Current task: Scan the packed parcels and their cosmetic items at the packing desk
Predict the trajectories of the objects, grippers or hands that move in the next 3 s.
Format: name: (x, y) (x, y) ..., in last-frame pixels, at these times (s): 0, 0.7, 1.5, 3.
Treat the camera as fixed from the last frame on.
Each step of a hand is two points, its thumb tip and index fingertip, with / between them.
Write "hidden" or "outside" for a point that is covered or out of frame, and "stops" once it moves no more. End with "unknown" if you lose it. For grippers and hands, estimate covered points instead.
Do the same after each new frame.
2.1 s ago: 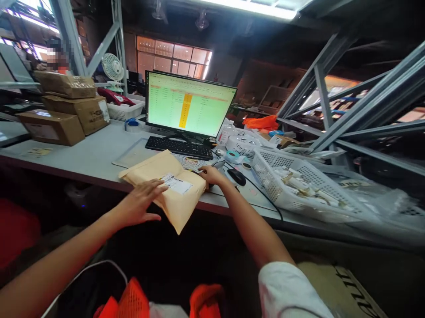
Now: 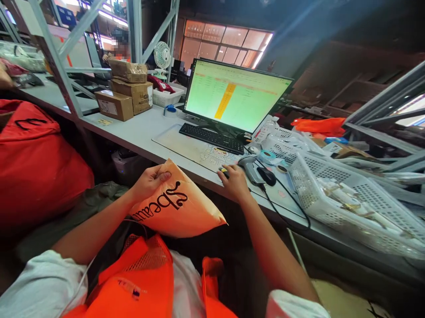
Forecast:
beige beauty mailer bag: (176, 205) (187, 219) (197, 196) (202, 139)
black and yellow utility knife: (226, 173) (234, 179) stops
left hand: (173, 172)/(169, 177) (189, 194)/(193, 187) (188, 196)/(187, 194) (180, 174)/(179, 167)
right hand: (216, 173)/(217, 169) (192, 184)/(195, 198) (194, 165)/(197, 174) (230, 112)/(226, 123)

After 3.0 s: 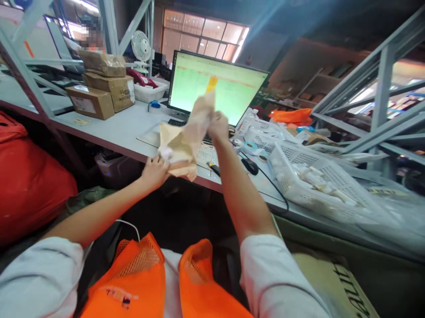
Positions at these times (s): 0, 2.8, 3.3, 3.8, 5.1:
beige beauty mailer bag: (189, 137) hidden outside outside hidden
white and cream flat pouch: (166, 155) (178, 151) (176, 154) (179, 152) hidden
left hand: (169, 174)/(167, 167) (171, 165)/(174, 156) (193, 162)/(191, 152) (191, 164)/(191, 154) unknown

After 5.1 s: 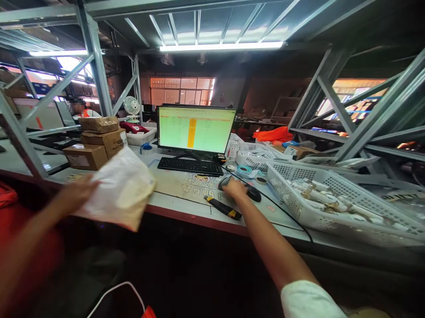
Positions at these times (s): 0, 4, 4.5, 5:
gray barcode scanner: (228, 184) hidden hidden (208, 193)
right hand: (224, 185)/(231, 181) (115, 244)/(105, 230) (128, 249)/(121, 233) unknown

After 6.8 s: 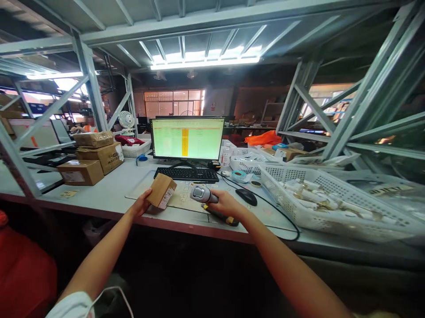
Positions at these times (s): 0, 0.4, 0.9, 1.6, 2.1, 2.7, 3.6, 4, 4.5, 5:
black and yellow utility knife: (222, 215) (222, 215) (222, 215) (222, 215) (212, 205) (208, 205) (211, 213) (217, 212) (208, 217) (200, 221)
gray barcode scanner: (206, 196) (227, 193) (229, 197) stops
small labeled cardboard box: (162, 192) (162, 191) (165, 190) (164, 188) (167, 188) (176, 201) (176, 204) (176, 196) (174, 202) (173, 203)
left hand: (153, 189)/(157, 190) (151, 187)/(154, 188) (152, 189)/(152, 187) (166, 202)/(149, 183) (165, 203)/(155, 189) (168, 215)/(164, 192) (169, 215)/(164, 194) (167, 208)/(162, 188) (170, 212)/(173, 192) (172, 213)/(174, 192)
right hand: (208, 204)/(204, 199) (225, 197)/(230, 194) (201, 181)/(203, 179) unknown

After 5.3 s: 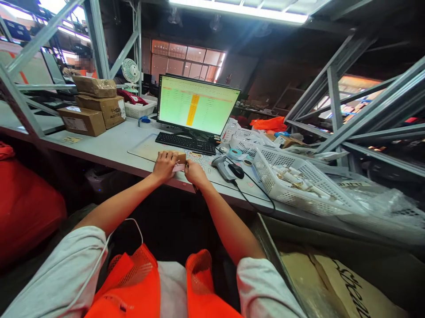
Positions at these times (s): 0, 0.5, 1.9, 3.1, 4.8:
black and yellow utility knife: (194, 180) (192, 181) (187, 157) hidden (207, 170)
left hand: (172, 168)/(176, 153) (173, 165)/(175, 152) (175, 171)/(174, 153) (178, 166)/(176, 158) (176, 158)/(179, 155)
right hand: (187, 167)/(184, 165) (187, 169)/(184, 166) (183, 156)/(182, 157) (181, 153)/(179, 150) (183, 143)/(186, 150)

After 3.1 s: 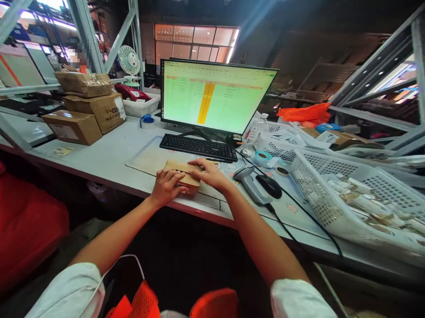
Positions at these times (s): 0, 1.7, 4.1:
white plastic wrapping: hidden (185, 171) (166, 167)
left hand: (187, 186)/(184, 174) (184, 175)/(188, 169) (164, 163)/(159, 161)
right hand: (191, 168)/(188, 163) (193, 153)/(198, 162) (175, 165)/(179, 154)

